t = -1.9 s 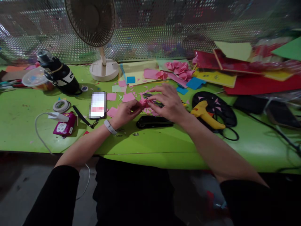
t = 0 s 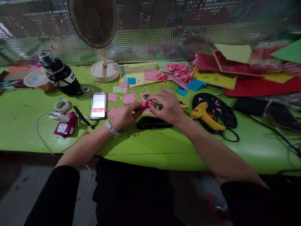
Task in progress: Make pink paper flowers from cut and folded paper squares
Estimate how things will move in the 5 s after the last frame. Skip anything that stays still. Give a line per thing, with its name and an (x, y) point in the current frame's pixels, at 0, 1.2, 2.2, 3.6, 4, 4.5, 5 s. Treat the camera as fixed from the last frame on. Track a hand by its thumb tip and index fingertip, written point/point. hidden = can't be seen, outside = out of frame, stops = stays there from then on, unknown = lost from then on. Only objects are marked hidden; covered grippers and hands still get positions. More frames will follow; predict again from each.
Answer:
pink paper flower: (145, 104) (144, 103) (145, 103) (142, 98) (140, 97) (159, 89) (172, 79)
thin pink curling stick: hidden (151, 99) (153, 100) (152, 95) (151, 96) (167, 73) (166, 73)
left hand: (144, 110)/(143, 111) (143, 109)/(141, 111) (142, 111)/(141, 110) (140, 105)/(139, 103) (141, 103)/(136, 98) (134, 99)/(132, 94) (140, 111)/(140, 111)
right hand: (148, 104)/(145, 103) (148, 104)/(147, 105) (150, 104)/(148, 100) (149, 102)/(148, 103) (147, 103)/(144, 104) (164, 89)/(164, 92) (172, 83)/(175, 83)

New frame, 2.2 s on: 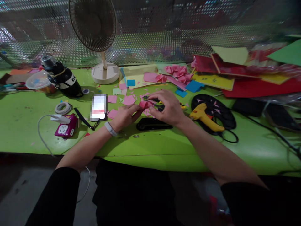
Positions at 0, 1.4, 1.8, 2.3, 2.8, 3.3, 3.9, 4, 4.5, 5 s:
pink paper flower: (144, 105) (142, 100) (140, 98) (159, 90) (171, 81) (171, 84) (170, 89) stops
thin pink curling stick: (153, 102) (151, 97) (151, 98) (166, 75) (165, 75) (165, 76) (163, 78) (162, 80) (156, 92) (151, 102)
left hand: (142, 112)/(141, 112) (140, 107)/(139, 104) (141, 104)/(136, 100) (134, 101)/(132, 96) (140, 113)/(140, 112) (143, 115)/(146, 112) (135, 104)/(137, 100) (134, 103)/(135, 100) (122, 86)/(123, 84) (131, 89)/(130, 86)
right hand: (150, 106)/(147, 101) (149, 104)/(148, 104) (147, 105)/(144, 106) (163, 91)/(164, 94) (171, 85)/(174, 85) (139, 103)/(137, 103) (155, 98)/(155, 99) (157, 101)/(160, 103) (164, 98)/(160, 100) (157, 104)/(154, 106)

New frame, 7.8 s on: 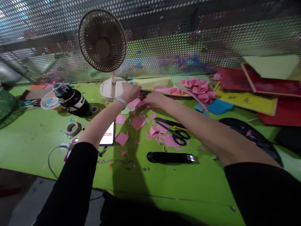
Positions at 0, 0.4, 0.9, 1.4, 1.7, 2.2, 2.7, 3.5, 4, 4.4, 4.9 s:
large pink paper sheet: (137, 102) (136, 103) (136, 103) (139, 102) (138, 101) (150, 98) (178, 81) (130, 70) (98, 78) (102, 87) (109, 83)
black stapler: (171, 158) (171, 158) (171, 158) (171, 158) (171, 158) (171, 158) (171, 158) (167, 157) (173, 114) (171, 104) (177, 107)
left hand: (138, 91)/(138, 91) (138, 91)/(138, 91) (139, 92)/(137, 92) (138, 93)/(137, 93) (135, 92)/(137, 93) (130, 90)/(133, 90) unknown
right hand: (147, 104)/(142, 101) (143, 105)/(140, 101) (143, 105)/(141, 103) (145, 101)/(144, 100) (145, 100)/(144, 101) (161, 86)/(154, 86) (209, 71)/(197, 72) (169, 157)/(167, 138) (173, 120)/(169, 111) (172, 108)/(169, 101) (175, 111)/(171, 103)

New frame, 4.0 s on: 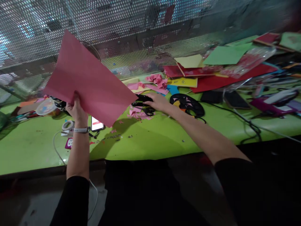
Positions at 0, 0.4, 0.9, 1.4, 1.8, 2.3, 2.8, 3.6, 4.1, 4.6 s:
large pink paper sheet: (87, 80) (90, 86) (94, 81) (94, 82) (120, 77) (144, 136) (138, 123) stops
black stapler: (142, 99) (142, 95) (144, 95) (151, 96) stops
black scissors: (147, 110) (147, 110) (147, 110) (150, 110) (152, 110) (153, 107) stops
left hand: (75, 93)/(74, 92) (78, 97)/(76, 96) (83, 97)/(83, 97) (83, 92)/(84, 92) (99, 95)/(102, 96) (128, 144)/(137, 141) (125, 129)/(122, 120) (144, 147)/(143, 129) stops
right hand: (144, 103)/(141, 99) (144, 98)/(142, 94) (144, 98)/(141, 94) (138, 128)/(133, 117) (145, 115)/(143, 107) (156, 136)/(149, 131) (153, 126)/(152, 122) (145, 130)/(141, 120) (147, 133)/(142, 122) (147, 134)/(141, 120)

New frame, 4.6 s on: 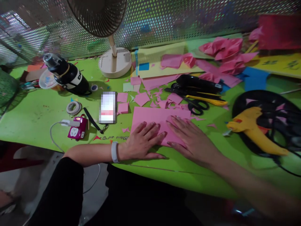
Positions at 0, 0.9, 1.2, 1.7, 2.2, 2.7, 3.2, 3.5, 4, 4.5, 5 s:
large pink paper sheet: (161, 126) (162, 126) (162, 126) (163, 126) (163, 126) (162, 126) (158, 121) (158, 120) (156, 120) stops
right hand: (169, 142)/(167, 121) (169, 143)/(169, 121) (169, 145)/(169, 122) (170, 145)/(169, 122) (169, 144)/(169, 122) (169, 144)/(169, 121) (163, 141)/(163, 120) (162, 138)/(163, 117) (163, 134)/(163, 115) (164, 131)/(164, 113) (169, 128)/(165, 113)

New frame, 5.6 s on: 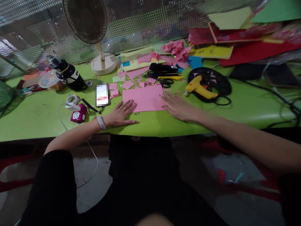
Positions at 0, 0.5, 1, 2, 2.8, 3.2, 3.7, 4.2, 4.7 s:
large pink paper sheet: (143, 99) (143, 96) (144, 98) (143, 99) (139, 93) stops
yellow and black utility knife: (167, 77) (167, 77) (167, 77) (167, 77) (167, 77) (160, 75) (164, 73) (184, 102) (182, 104)
left hand: (137, 123)/(137, 104) (136, 123)/(136, 103) (135, 121)/(136, 103) (137, 114)/(127, 116) (151, 109)/(149, 94) (151, 111)/(150, 97) stops
right hand: (162, 105)/(159, 95) (134, 111)/(143, 112) (162, 112)/(176, 109) (152, 113)/(161, 110) (162, 83)/(162, 80) (163, 79)/(163, 74) (165, 80)/(165, 71) (178, 106)/(179, 102) (178, 107)/(176, 102)

